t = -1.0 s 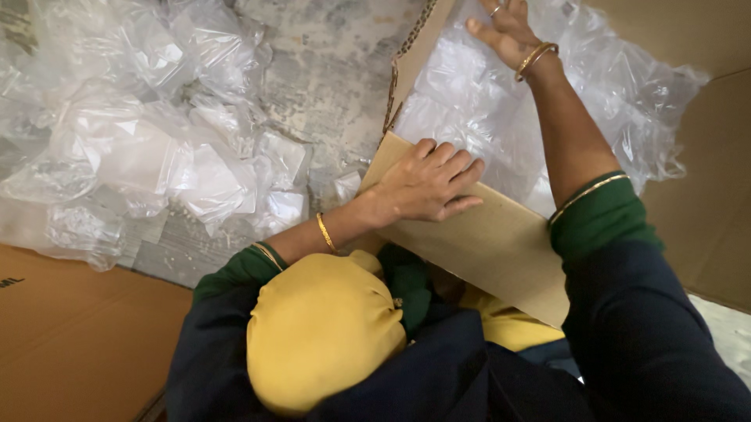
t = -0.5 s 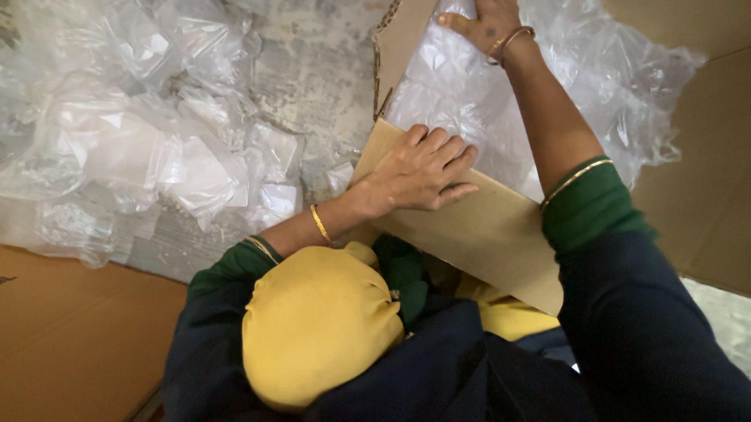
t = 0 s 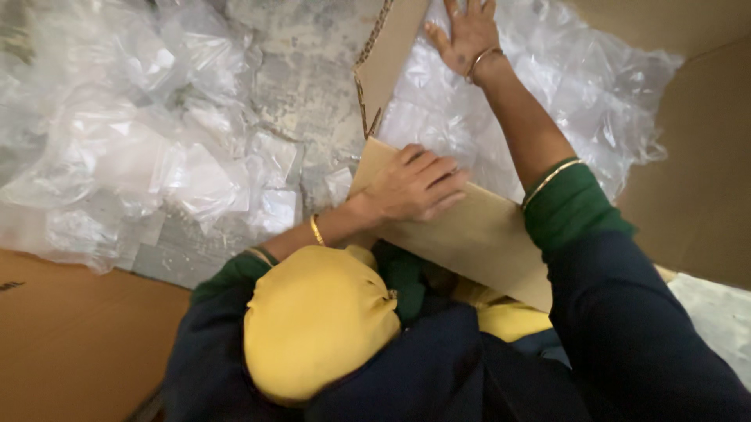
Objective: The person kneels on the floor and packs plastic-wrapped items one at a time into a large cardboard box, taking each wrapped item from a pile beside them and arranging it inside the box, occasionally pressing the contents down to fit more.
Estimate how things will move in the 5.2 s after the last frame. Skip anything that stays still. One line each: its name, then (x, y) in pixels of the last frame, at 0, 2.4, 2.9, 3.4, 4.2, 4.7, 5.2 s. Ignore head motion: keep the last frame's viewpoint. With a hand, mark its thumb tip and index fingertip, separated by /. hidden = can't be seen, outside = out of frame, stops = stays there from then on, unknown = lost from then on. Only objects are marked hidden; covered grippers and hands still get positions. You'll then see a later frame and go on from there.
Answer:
plastic-wrapped clear container pack: (209, 182) (209, 182) (209, 182) (209, 182) (183, 177) (168, 174) (436, 168)
left hand: (458, 197)/(457, 175) (466, 197)/(464, 162) (472, 200)/(466, 179) (458, 173)/(453, 158) (265, 131)/(234, 106) (212, 154)/(140, 144) (431, 171)/(390, 95)

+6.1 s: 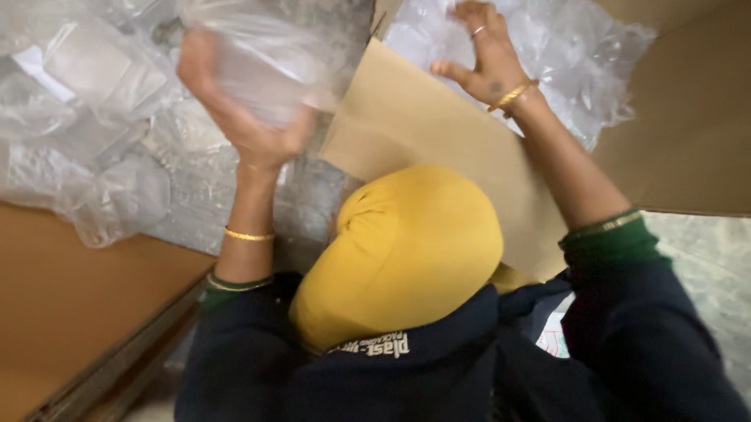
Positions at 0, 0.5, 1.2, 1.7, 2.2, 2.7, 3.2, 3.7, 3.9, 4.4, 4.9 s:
plastic-wrapped clear container pack: hidden hidden (295, 17) (571, 13) hidden hidden hidden hidden hidden hidden hidden
plastic-wrapped clear container pack: hidden hidden hidden hidden (275, 80) (482, 30) hidden hidden hidden hidden hidden
plastic-wrapped clear container pack: (194, 131) (194, 131) (194, 131) (194, 131) (194, 131) (194, 131) (194, 131) (194, 131) (194, 131) (199, 75) (201, 57)
left hand: (310, 99)/(220, 51) (304, 89)/(249, 36) (365, 80)/(263, 5) (311, 43)/outside (294, 89)/(237, 48) (465, 98)/(504, 63) (452, 84)/(436, 71) (469, 92)/(455, 93) (418, 82)/(418, 62) (248, 106)/(188, 62) (241, 56)/(167, 25)

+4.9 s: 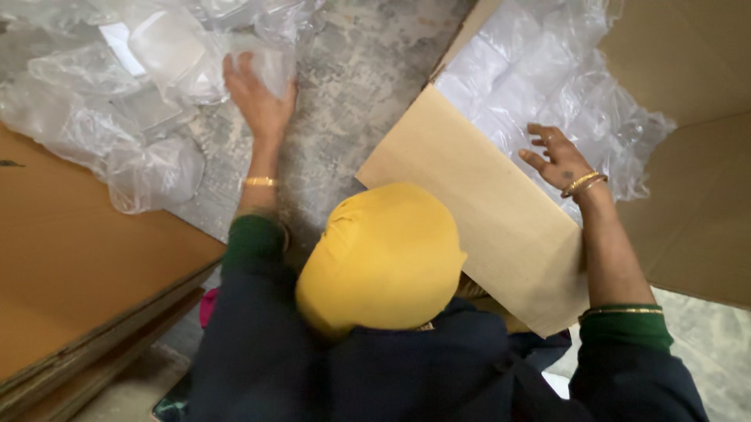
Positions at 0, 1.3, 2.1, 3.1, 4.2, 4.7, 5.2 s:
plastic-wrapped clear container pack: hidden (582, 109) (529, 106) (565, 129) hidden hidden hidden
plastic-wrapped clear container pack: (174, 49) (174, 49) (174, 49) (161, 61) (600, 101) hidden hidden
plastic-wrapped clear container pack: hidden hidden hidden hidden (195, 65) (243, 48) (547, 102)
left hand: (298, 73)/(244, 36) (516, 160)/(534, 40) (500, 153)/(526, 95) (187, 72)/(108, 10) (197, 57)/(139, 45) (253, 59)/(189, 25) (510, 144)/(547, 113)
right hand: (520, 154)/(528, 127) (507, 156)/(620, 79) (507, 152)/(517, 122) (544, 121)/(565, 114) (602, 75)/(638, 74) (542, 107)/(577, 83) (548, 131)/(601, 74)

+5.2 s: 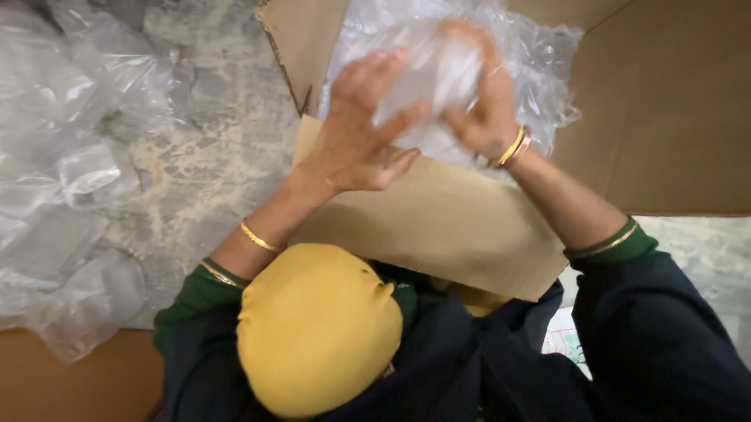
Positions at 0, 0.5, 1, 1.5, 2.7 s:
plastic-wrapped clear container pack: (428, 76) (511, 21) hidden hidden hidden
plastic-wrapped clear container pack: (96, 173) (96, 173) (96, 173) (103, 169) (525, 127)
left hand: (408, 137)/(422, 99) (407, 132)/(391, 122) (244, 141)/(211, 132) (156, 168)/(66, 166) (110, 232)/(30, 262)
right hand: (449, 96)/(473, 21) outside (407, 135)/(417, 78) (401, 142)/(391, 95) (495, 153)/(494, 122)

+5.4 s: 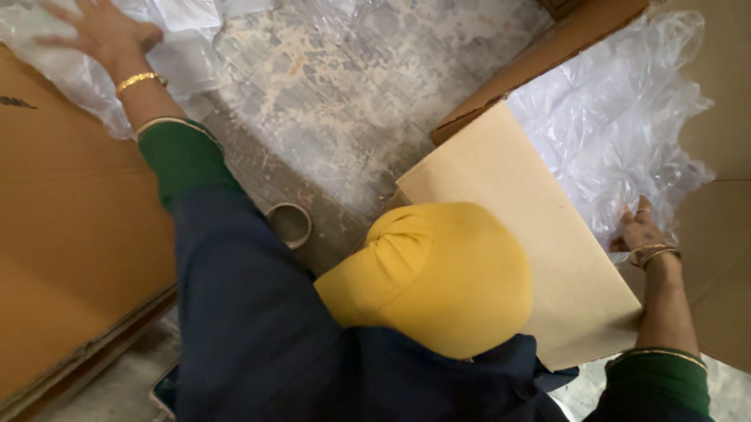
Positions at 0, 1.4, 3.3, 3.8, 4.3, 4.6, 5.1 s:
plastic-wrapped clear container pack: (94, 64) (699, 213) hidden hidden hidden hidden hidden
plastic-wrapped clear container pack: hidden (345, 130) (667, 162) (640, 160) hidden hidden hidden
plastic-wrapped clear container pack: hidden hidden hidden hidden hidden (317, 104) (435, 75)
left hand: (166, 40)/outside (349, 60)/(320, 12) (549, 186)/(566, 144) (549, 182)/(579, 165) (332, 62)/(306, 19) (347, 129)/(338, 62) (454, 127)/(440, 59)
right hand: (623, 208)/(637, 194) (716, 181)/(721, 181) (692, 146)/(722, 160) (606, 138)/(651, 128) (571, 165)/(592, 136) (582, 169)/(603, 143) (597, 190)/(677, 126)

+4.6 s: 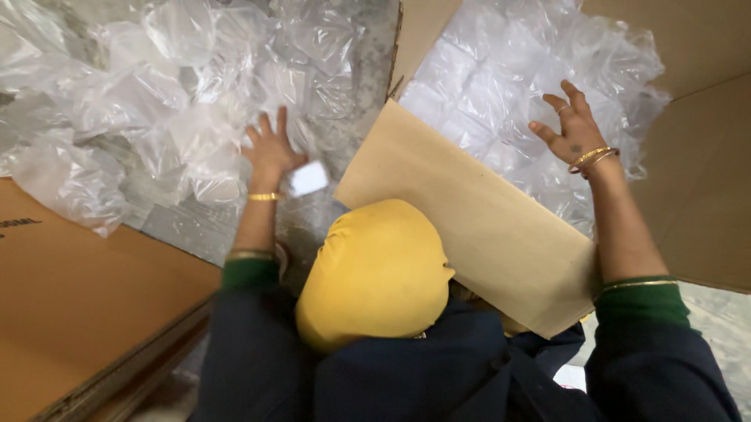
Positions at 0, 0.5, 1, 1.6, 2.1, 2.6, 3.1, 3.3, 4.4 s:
plastic-wrapped clear container pack: (272, 147) (319, 94) (645, 163) (606, 183) (604, 177) (612, 180) hidden hidden hidden
plastic-wrapped clear container pack: (307, 178) (307, 178) (307, 178) (307, 178) (307, 178) (333, 177) (493, 132) (563, 103) (598, 191)
left hand: (306, 160)/(280, 105) (365, 130)/(308, 80) (453, 133)/(445, 107) (447, 154)/(431, 151) (389, 147)/(385, 130) (346, 186)/(331, 149) (475, 161)/(475, 58) (475, 161)/(464, 51) (321, 79)/(269, 35)
right hand: (531, 129)/(545, 99) (503, 146)/(543, 66) (664, 156)/(697, 142) (570, 184)/(593, 184) (575, 189)/(595, 176) (581, 223)/(594, 170) (468, 147)/(482, 113) (531, 131)/(566, 52) (557, 157)/(597, 122)

